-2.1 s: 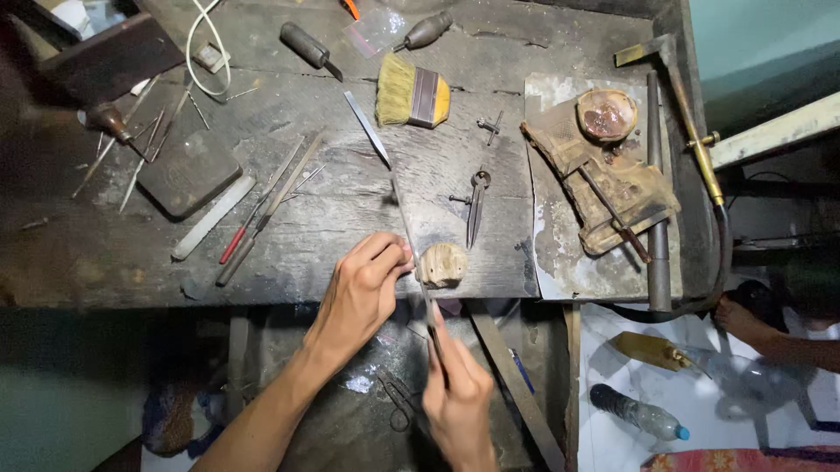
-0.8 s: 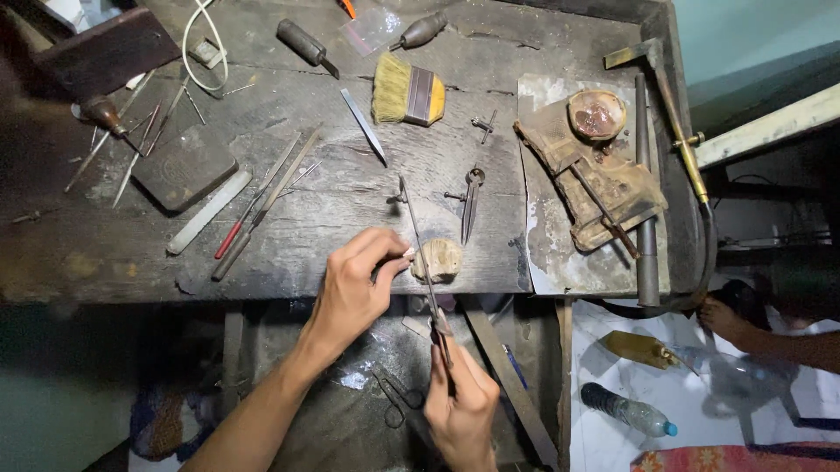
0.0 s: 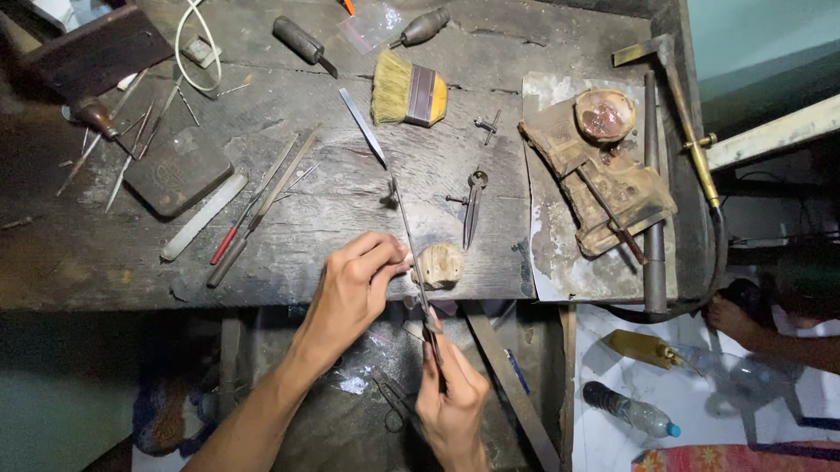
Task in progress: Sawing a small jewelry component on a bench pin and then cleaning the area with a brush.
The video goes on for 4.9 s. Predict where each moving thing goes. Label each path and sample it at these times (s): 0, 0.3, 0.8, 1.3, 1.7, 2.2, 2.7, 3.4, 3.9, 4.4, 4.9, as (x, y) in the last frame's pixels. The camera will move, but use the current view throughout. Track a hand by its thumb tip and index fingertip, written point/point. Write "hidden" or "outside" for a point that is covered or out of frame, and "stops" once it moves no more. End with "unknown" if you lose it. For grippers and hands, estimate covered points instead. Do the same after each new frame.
jeweler's saw: (415, 265) (414, 261) (427, 304) (414, 260) (415, 270) (428, 290) (419, 276) (442, 280) (428, 261) (424, 263) (423, 282)
right hand: (427, 352)/(428, 324) (425, 338)/(429, 302) (444, 387)/(442, 353) (427, 336)/(429, 299) (430, 353)/(431, 315) (440, 373)/(441, 342) (433, 358)/(430, 322) (442, 366)/(445, 335) (431, 340)/(432, 311) (424, 339)/(426, 312) (436, 365)/(435, 331)

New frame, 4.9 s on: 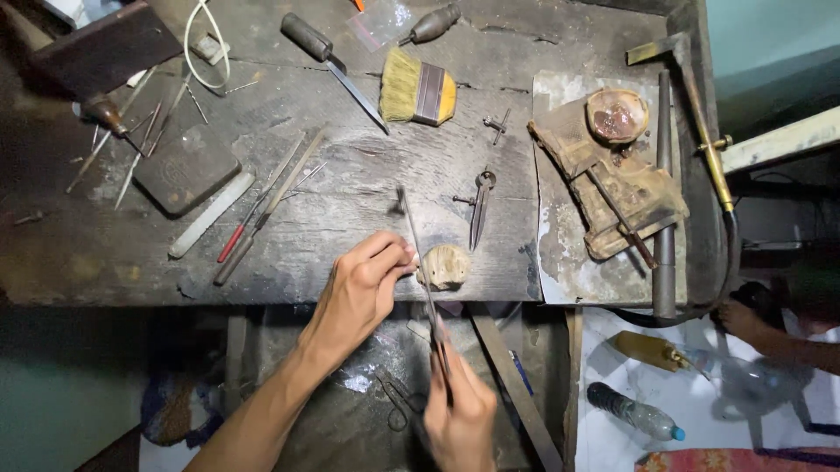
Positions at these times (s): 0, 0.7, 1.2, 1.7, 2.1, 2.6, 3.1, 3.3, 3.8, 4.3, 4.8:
jeweler's saw: (427, 283) (424, 291) (425, 280) (424, 285) (429, 303) (420, 267) (431, 305) (422, 272) (495, 298) (516, 303) (513, 305)
left hand: (405, 261)/(402, 272) (401, 261)/(404, 275) (401, 261)/(406, 273) (400, 259)/(401, 274) (403, 260)/(402, 273) (404, 260)/(401, 274) (404, 263)/(405, 273) (404, 261)/(401, 276) (410, 265)/(409, 250) (410, 263)/(410, 250) (418, 279)/(420, 259)
right hand: (438, 367)/(438, 333) (441, 376)/(442, 336) (435, 354)/(438, 317) (435, 365)/(438, 328) (441, 386)/(443, 351) (433, 344)/(434, 307) (443, 387)/(443, 353) (433, 348)/(433, 316) (476, 375)/(486, 346) (488, 378)/(497, 360) (487, 385)/(497, 359)

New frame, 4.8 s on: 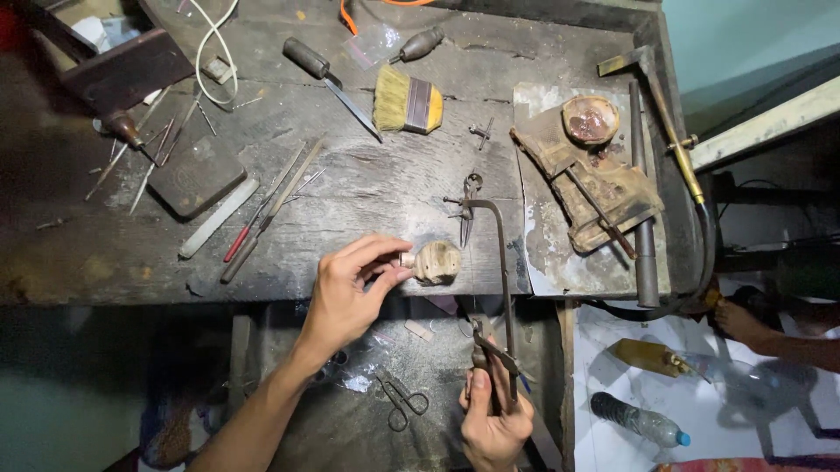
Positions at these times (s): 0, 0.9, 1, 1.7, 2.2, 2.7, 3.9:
jeweler's saw: (503, 296) (513, 306) (516, 309) (449, 290) (395, 322) (431, 309) (407, 275)
small silver ring: (407, 260) (371, 257) (371, 257) (371, 257) (371, 257) (371, 257) (411, 261)
white wax stick: (218, 218) (218, 218) (218, 218) (259, 236) (357, 314) (224, 217) (224, 220)
left hand: (410, 269)/(412, 251) (377, 274)/(358, 279) (329, 248)/(304, 269) (239, 276)/(242, 254) (335, 339)/(354, 336) (217, 243)/(209, 228) (401, 265)/(406, 260)
right hand: (480, 374)/(490, 349) (481, 381)/(495, 355) (480, 379)/(492, 352) (437, 383)/(446, 359) (411, 399)/(409, 371) (433, 388)/(438, 364) (431, 342)/(433, 313)

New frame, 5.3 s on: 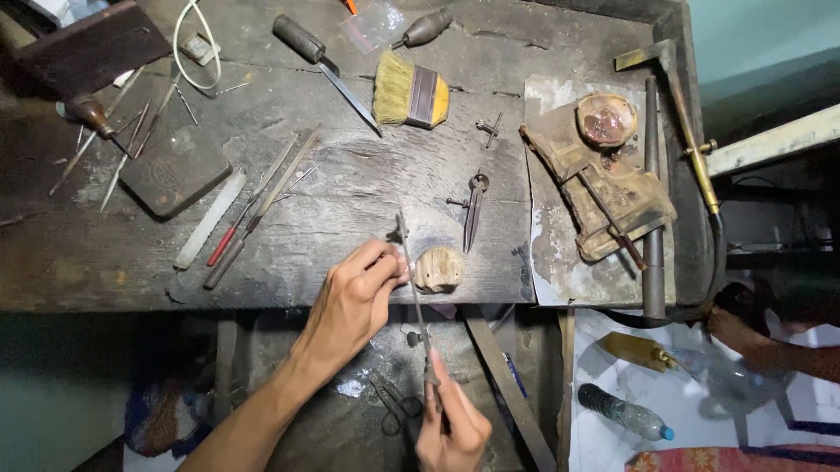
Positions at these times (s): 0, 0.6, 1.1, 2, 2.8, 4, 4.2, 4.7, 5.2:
jeweler's saw: (420, 311) (418, 293) (419, 297) (417, 286) (417, 279) (436, 312) (488, 280) (489, 288) (439, 283)
left hand: (393, 271)/(395, 278) (393, 274)/(395, 281) (393, 273)/(394, 282) (392, 274)/(392, 286) (396, 273)/(394, 282) (398, 273)/(395, 278) (403, 275)/(398, 277) (407, 274)/(407, 265) (407, 261)/(408, 257)
right hand: (431, 385)/(437, 355) (425, 370)/(433, 335) (430, 375)/(428, 351) (428, 371)/(431, 339) (428, 357)/(431, 326) (441, 390)/(450, 367) (463, 385)/(467, 360) (454, 391)/(452, 378) (437, 367)/(440, 345)

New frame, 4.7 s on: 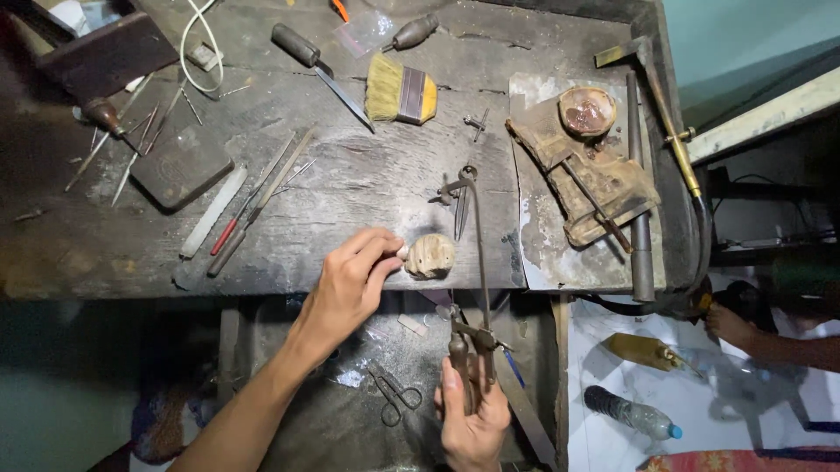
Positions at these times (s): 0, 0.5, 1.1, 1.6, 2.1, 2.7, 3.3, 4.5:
jeweler's saw: (479, 273) (431, 269) (412, 258) (418, 283) (407, 248) (412, 261) (420, 283) (418, 279)
left hand: (398, 258)/(399, 250) (399, 247)/(399, 243) stops
right hand: (447, 372)/(446, 360) (430, 348)/(432, 327) (424, 334)/(425, 307) (430, 366)/(435, 340) (420, 327)/(426, 295) (422, 336)/(426, 302) (437, 367)/(440, 338) (427, 358)/(432, 330)

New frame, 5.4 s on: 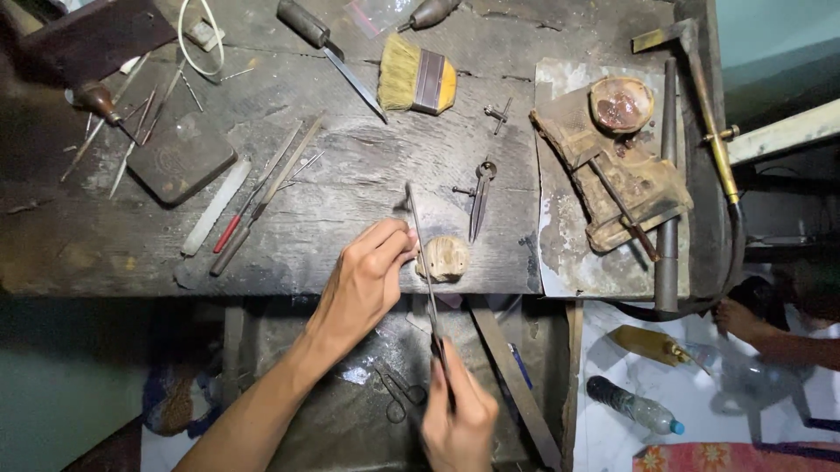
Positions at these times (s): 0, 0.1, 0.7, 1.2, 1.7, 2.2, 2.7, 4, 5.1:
jeweler's saw: (429, 282) (431, 278) (432, 279) (429, 284) (488, 267) (486, 266) (487, 265) (494, 271) (458, 263)
small silver ring: (416, 245) (415, 245) (417, 245) (415, 247) (419, 248) (418, 251) (414, 248) (404, 259) (419, 249)
left hand: (409, 243)/(402, 262) (408, 244)/(406, 259) (405, 244)/(405, 259) (407, 247)/(405, 262) (413, 250)/(419, 246) (414, 256)/(417, 244) (409, 257)/(414, 232) (422, 267)/(403, 257) (420, 255)/(417, 245)
right hand: (436, 370)/(446, 340) (437, 363)/(443, 331) (437, 366)/(445, 336) (437, 369)/(444, 340) (473, 357)/(476, 327) (472, 346)/(475, 319) (470, 341)/(472, 312) (471, 339)/(475, 312) (437, 354)/(453, 328)

